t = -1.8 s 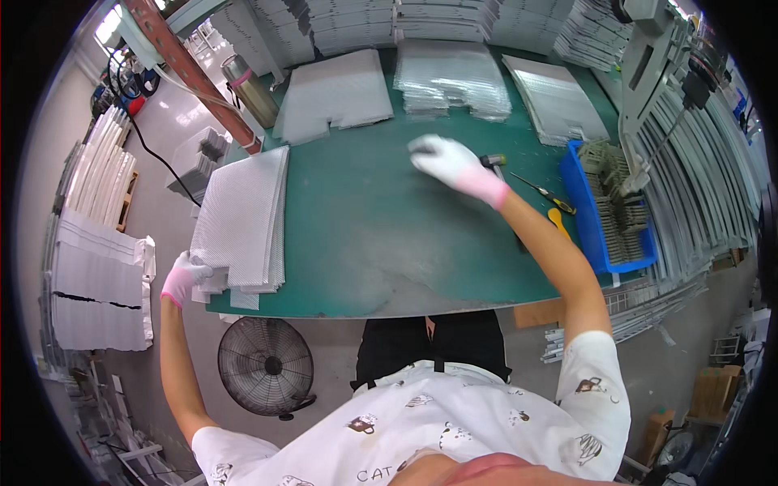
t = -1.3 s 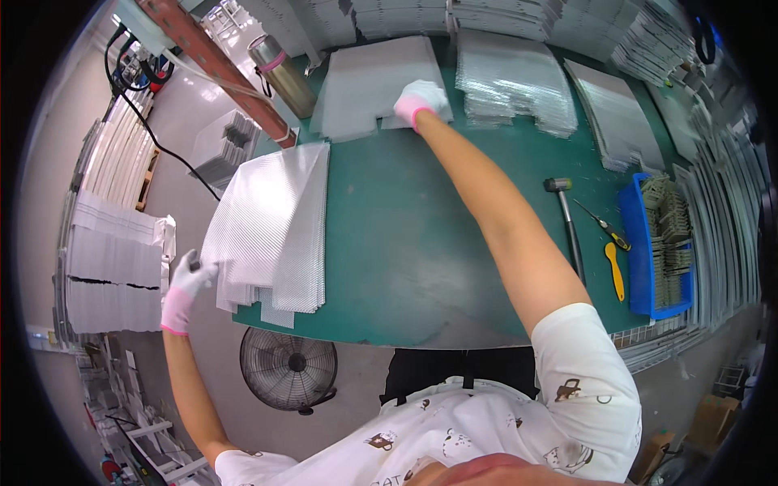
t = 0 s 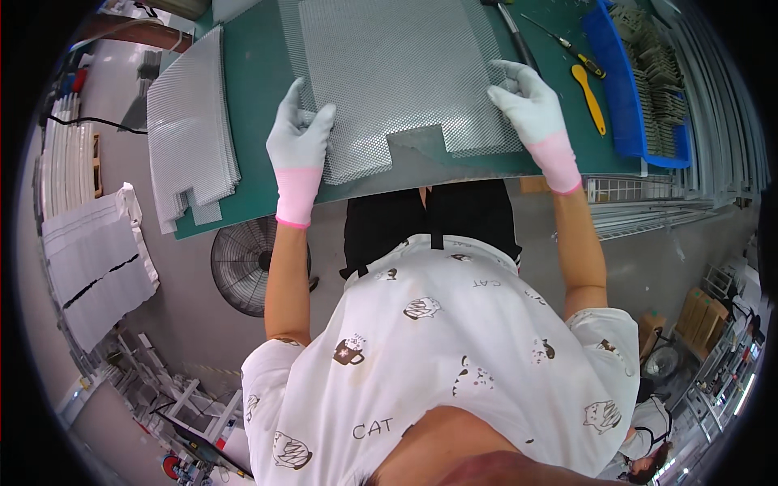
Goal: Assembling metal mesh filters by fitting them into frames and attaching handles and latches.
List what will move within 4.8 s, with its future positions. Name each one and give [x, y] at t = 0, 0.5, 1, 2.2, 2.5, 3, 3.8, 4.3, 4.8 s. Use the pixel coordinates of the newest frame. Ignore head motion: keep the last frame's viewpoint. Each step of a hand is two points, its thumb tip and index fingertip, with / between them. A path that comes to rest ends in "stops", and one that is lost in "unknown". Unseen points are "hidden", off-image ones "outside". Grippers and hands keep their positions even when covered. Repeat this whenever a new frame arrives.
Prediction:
notched metal mesh sheet: [399, 70] [401, 70] [393, 58] [404, 54] [404, 54] hidden hidden hidden hidden
shiny coarse notched mesh sheet: outside outside outside hidden outside [400, 64] [398, 54] [389, 50] [389, 50]
notched metal mesh sheet: [233, 7] [233, 7] [233, 7] [233, 7] [233, 7] [233, 7] [233, 7] [233, 7] outside
left hand: [334, 105]/[302, 82] [340, 103]/[307, 80] [333, 106]/[307, 68] [363, 122]/[348, 79] [275, 67]/[244, 30] [348, 86]/[315, 62] [359, 100]/[311, 73] [369, 97]/[376, 79] [368, 97]/[376, 80]

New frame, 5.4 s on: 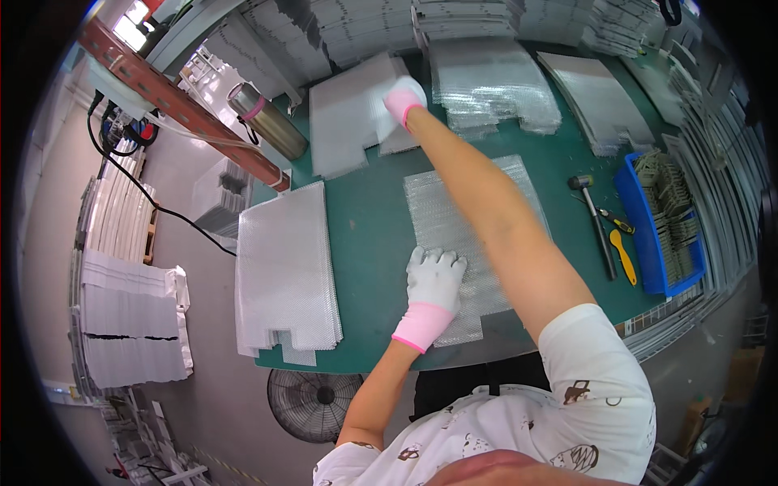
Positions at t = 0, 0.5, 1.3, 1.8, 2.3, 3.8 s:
notched metal mesh sheet: [362, 109] [396, 129] [488, 258] [487, 247] [486, 245] hidden
coarse notched metal mesh sheet: [594, 101] [594, 101] [594, 101] [594, 101] [601, 102] [491, 264]
left hand: [455, 281]/[460, 265] [445, 318]/[432, 313] [445, 284]/[425, 262] [436, 281]/[415, 237] [443, 290]/[452, 272] [439, 289]/[407, 262]
right hand: [384, 103]/[392, 96] [500, 109]/[495, 90] [550, 275]/[554, 260] [546, 282]/[548, 252] [582, 125]/[594, 123] [558, 266]/[562, 240]

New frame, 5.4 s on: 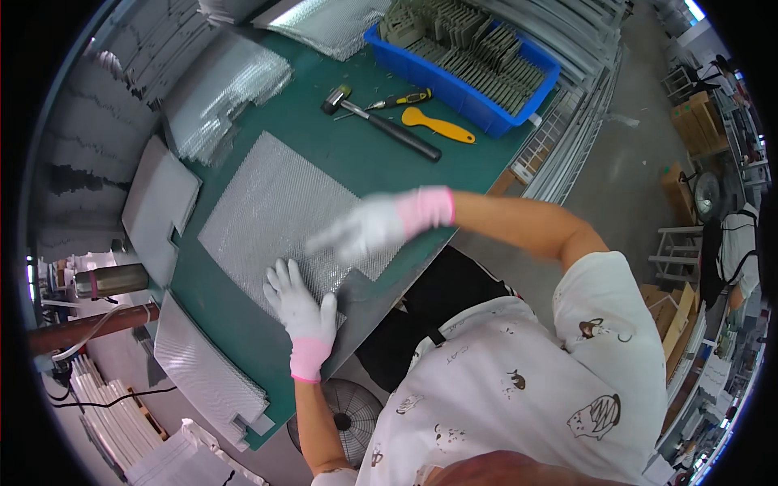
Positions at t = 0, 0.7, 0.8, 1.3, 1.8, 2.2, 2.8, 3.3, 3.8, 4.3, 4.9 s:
coarse notched metal mesh sheet: [292, 221] [329, 255] [329, 276] [342, 271] [348, 277] [342, 267] [336, 261] [361, 266] stops
olive-gray plastic latch: hidden [462, 194] [453, 255] [432, 286] [421, 292] [417, 292] [410, 285] [431, 299] stops
left hand: [329, 295]/[289, 263] [362, 305]/[339, 267] [361, 315]/[331, 280] [394, 315]/[388, 308] [396, 324]/[375, 317] [439, 336]/[437, 327] [402, 270]/[398, 265] [392, 285]/[369, 251] [399, 287]/[370, 252] [413, 293]/[369, 256] [407, 293]/[367, 254]
right hand: [347, 267]/[313, 250] [518, 201]/[451, 191] [460, 273]/[431, 231] [436, 292]/[429, 285] [425, 295]/[418, 292] [423, 300]/[415, 295] [404, 297]/[403, 297] [434, 304]/[430, 311] [435, 293]/[430, 301] stops

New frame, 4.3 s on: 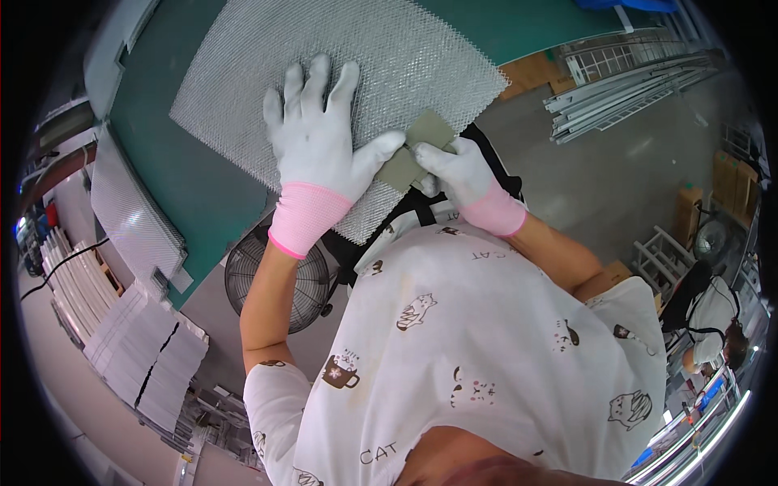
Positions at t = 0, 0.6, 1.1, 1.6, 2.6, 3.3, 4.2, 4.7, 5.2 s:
coarse notched metal mesh sheet: [338, 87] [342, 86] [341, 82] [341, 91] [334, 93] [255, 15] stops
olive-gray plastic latch: [415, 148] [417, 150] [417, 149] [420, 144] [406, 146] [300, 71] stops
bendable metal frame strip: hidden hidden hidden hidden hidden hidden [625, 100] [514, 142] [444, 290]
left hand: [396, 135]/[349, 68] [388, 135]/[348, 66] [391, 138]/[351, 66] [403, 118]/[347, 63] [356, 145]/[343, 65] [264, 104]/[253, 62] [271, 199]/[307, 66] [197, 263]/[203, 227] [122, 146]/[154, 118]
right hand: [417, 148]/[407, 160] [418, 148]/[409, 157] [417, 148]/[407, 156] [418, 148]/[407, 155] [409, 143]/[398, 150] [602, 40]/[610, 37] [529, 161]/[530, 145] [725, 124]/[724, 118] unknown

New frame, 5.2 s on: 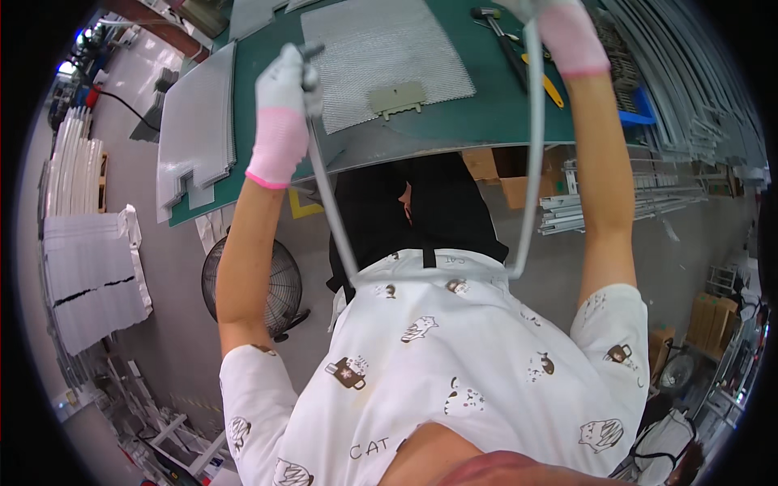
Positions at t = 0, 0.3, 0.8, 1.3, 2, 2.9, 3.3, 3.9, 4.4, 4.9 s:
olive-gray plastic latch: [396, 97] [396, 97] [396, 95] [401, 87] [396, 89] [387, 84] [389, 84] [382, 79] stops
bendable metal frame strip: [435, 277] [431, 295] [426, 283] [425, 280] [428, 278] [428, 272] [427, 270] [439, 263] [443, 265] [437, 268]
left hand: [292, 49]/[315, 56] [306, 108]/[314, 109] [315, 113]/[319, 109] [307, 105]/[319, 115] [321, 118]/[322, 119] [309, 110]/[319, 114] [314, 111]/[319, 121] [438, 124]/[434, 117] [448, 79]/[446, 82] [452, 82]/[449, 84]
right hand: outside [510, 13]/[497, 15] [460, 86]/[470, 89] [476, 84]/[478, 79] [469, 83]/[478, 75] [474, 76]/[479, 70] [472, 76]/[476, 73] [458, 63]/[459, 61] [474, 71]/[464, 67] [461, 71]/[452, 74]

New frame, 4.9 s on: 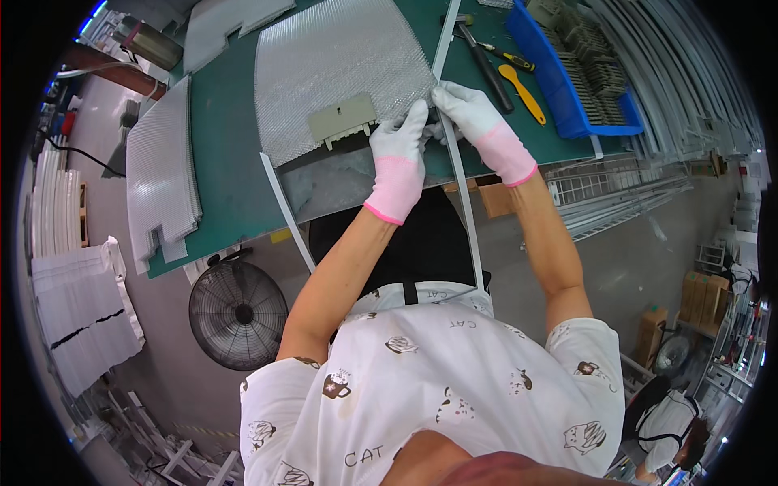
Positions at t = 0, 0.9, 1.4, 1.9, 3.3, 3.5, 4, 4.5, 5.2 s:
coarse notched metal mesh sheet: [338, 70] [333, 75] [340, 86] hidden outside hidden hidden outside outside
olive-gray plastic latch: [342, 119] [360, 128] [360, 147] outside outside outside outside [330, 6] outside
bendable metal frame strip: [419, 306] [413, 308] [417, 315] [417, 179] [393, 119] [392, 120] [400, 135] [391, 121] [362, 152]
left hand: [422, 106]/[419, 107] [289, 144]/[289, 145] [285, 147]/[292, 152] [135, 72]/[140, 27] [164, 22]/[152, 67] [155, 29]/[146, 71] [154, 23]/[147, 63] [139, 39]/[139, 64] [156, 0]/[166, 15]

